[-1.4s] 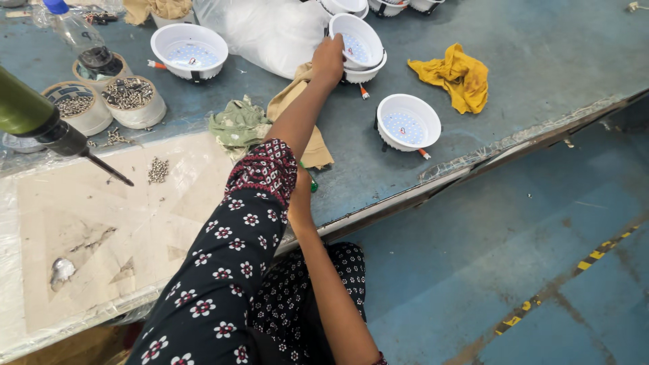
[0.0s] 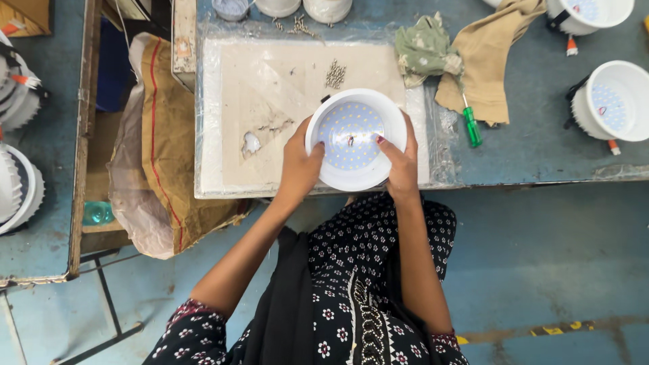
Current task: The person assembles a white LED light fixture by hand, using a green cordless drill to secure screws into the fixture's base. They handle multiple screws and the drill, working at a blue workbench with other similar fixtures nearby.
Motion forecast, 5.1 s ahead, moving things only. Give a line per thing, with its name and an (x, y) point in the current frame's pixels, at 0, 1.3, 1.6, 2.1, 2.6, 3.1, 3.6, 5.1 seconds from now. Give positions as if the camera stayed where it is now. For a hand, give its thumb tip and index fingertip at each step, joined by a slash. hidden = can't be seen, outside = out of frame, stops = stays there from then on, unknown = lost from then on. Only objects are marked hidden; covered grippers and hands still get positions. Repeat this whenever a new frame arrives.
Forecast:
left hand: (322, 143)/(321, 117) (327, 125)/(328, 121) (330, 123)/(328, 121) (340, 117)/(326, 123) (342, 120)/(338, 115) (340, 119)/(339, 116) (344, 113)/(335, 120) (341, 122)/(340, 119)
right hand: (379, 139)/(392, 111) (370, 149)/(378, 119) (370, 152)/(379, 120) (367, 156)/(381, 118) (383, 138)/(390, 116) (383, 145)/(389, 113) (378, 150)/(389, 114) (375, 156)/(385, 120)

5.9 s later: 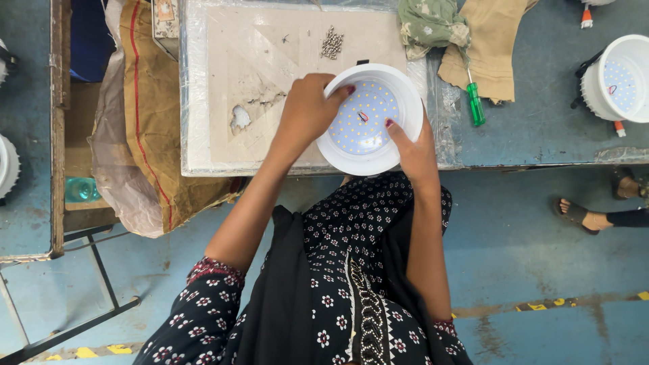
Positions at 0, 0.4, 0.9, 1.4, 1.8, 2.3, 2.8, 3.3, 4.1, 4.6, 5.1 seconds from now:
white round LED light fixture: (368, 119) (370, 120) (371, 120) (372, 120) (373, 120) (368, 122) (370, 121) (367, 119) (350, 138) stops
left hand: (347, 92)/(346, 87) (341, 97)/(343, 85) (350, 91)/(348, 86) (357, 88)/(346, 90) (361, 87)/(346, 92) (343, 100)/(342, 88) (344, 99)/(342, 89) (345, 99)/(336, 81) (332, 167)/(366, 125) (337, 163)/(362, 121) (343, 164)/(356, 120)
right hand: (385, 124)/(396, 96) (387, 130)/(398, 94) (382, 136)/(397, 96) (381, 139)/(396, 98) (380, 141)/(394, 99) (394, 121)/(397, 98) (391, 134)/(398, 98) (395, 117)/(397, 96) (379, 118)/(376, 120) stops

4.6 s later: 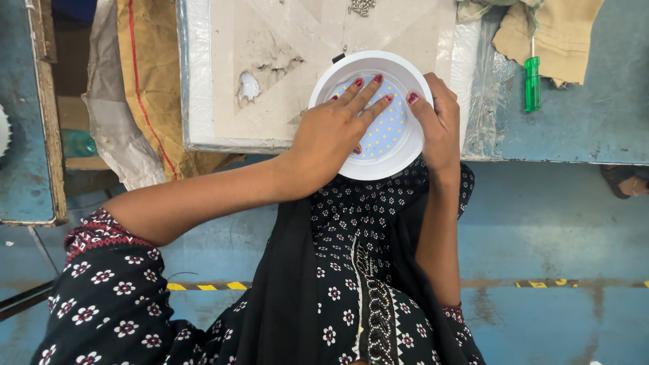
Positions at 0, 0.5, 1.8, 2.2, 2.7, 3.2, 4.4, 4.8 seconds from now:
left hand: (352, 140)/(388, 94) (359, 142)/(381, 92) (347, 132)/(386, 112) (347, 133)/(385, 107) (348, 142)/(384, 100) (350, 144)/(381, 98) (370, 140)/(360, 100) (370, 143)/(364, 102)
right hand: (412, 97)/(407, 97) (413, 98)/(407, 98) (405, 107)/(400, 101) (405, 109)/(401, 102) (406, 109)/(401, 100) stops

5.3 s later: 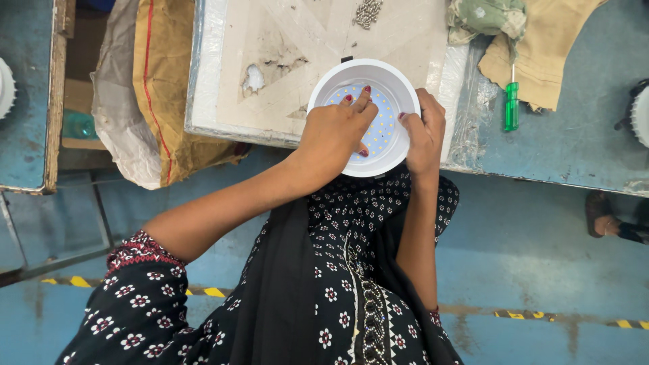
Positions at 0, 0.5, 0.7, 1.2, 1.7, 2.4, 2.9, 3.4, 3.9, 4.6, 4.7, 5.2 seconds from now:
white round LED light fixture: (364, 118) (369, 97) (370, 98) (374, 96) (374, 96) (374, 96) (374, 96) (374, 96) (360, 89) (367, 88) stops
green electric drill: hidden hidden hidden outside outside hidden outside outside outside (584, 9) (578, 8) (556, 19)
small metal screw: hidden hidden (367, 18) (354, 20) (316, 41) (352, 83) (355, 95) (350, 103) (369, 116) stops
left hand: (363, 150)/(366, 110) (363, 4)/(363, 5) (365, 15)/(355, 8) (352, 10)/(346, 11) (308, 37)/(298, 4) (344, 89)/(331, 53) (352, 104)/(339, 52) (354, 106)/(341, 57) (343, 98)/(377, 78) (352, 111)/(376, 96) stops
right hand: (405, 116)/(402, 109) (414, 91)/(406, 86) (414, 83)/(409, 80) outside unknown

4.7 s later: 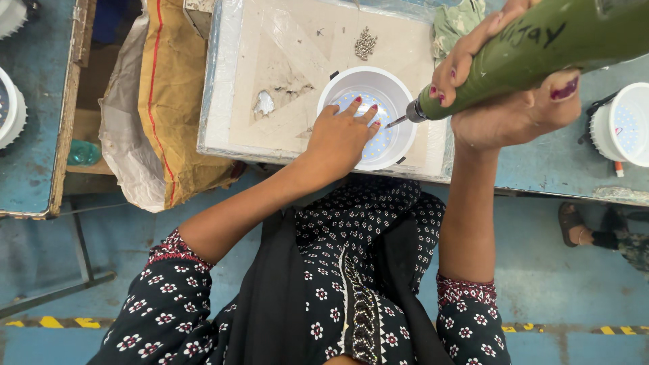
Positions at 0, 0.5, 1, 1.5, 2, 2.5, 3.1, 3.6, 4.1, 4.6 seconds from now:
green electric drill: (532, 46) (519, 53) (534, 37) (503, 35) (545, 43) (553, 51) (561, 8) outside outside (564, 77)
small metal screw: (387, 127) (386, 126) (397, 121) (430, 111) hidden hidden hidden hidden hidden hidden
small metal screw: hidden hidden hidden hidden hidden hidden hidden (358, 108) (371, 138) (383, 146)
left hand: (355, 136)/(375, 124) (356, 136)/(375, 124) (356, 137)/(376, 122) (355, 136)/(380, 119) (358, 102)/(376, 90) (368, 33)/(372, 29) (381, 22)/(382, 26) (352, 106)/(351, 101) (365, 143)/(365, 114) (378, 149)/(380, 125)
right hand: (578, 93)/(492, 39) (548, 93)/(483, 46) (547, 81)/(481, 32) (535, 56)/(453, 23) (628, 51)/(502, 20) (612, 68)/(501, 34) (569, 43)/(500, 10) (610, 34)/outside outside/(551, 3) outside/(501, 27)

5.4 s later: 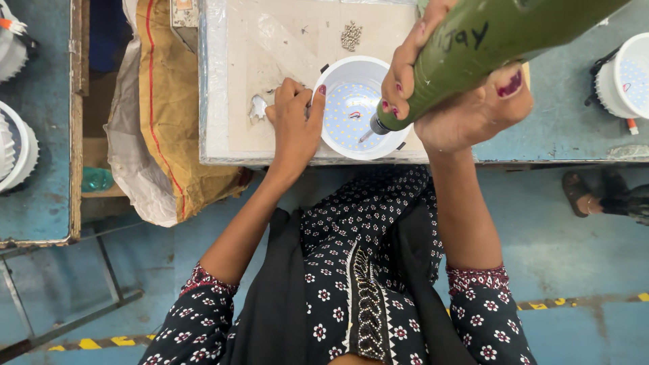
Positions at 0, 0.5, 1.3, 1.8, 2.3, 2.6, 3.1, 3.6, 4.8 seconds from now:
green electric drill: (487, 43) (484, 58) (533, 27) (521, 10) (529, 5) outside (558, 15) (533, 22) outside
small metal screw: hidden hidden hidden hidden hidden (362, 40) (385, 131) (380, 129) (362, 87)
left hand: (323, 94)/(320, 104) (326, 89)/(317, 114) (329, 35)/(324, 33) (343, 46)/(340, 40) (344, 52)/(341, 49) (357, 43)/(362, 36) (382, 134)/(379, 133) (379, 136)/(376, 132) (325, 100)/(319, 111)
right hand: (521, 74)/(424, 46) (498, 110)/(419, 54) outside/(511, 41) (629, 27)/(483, 15) (593, 21)/(472, 10) outside outside outside outside

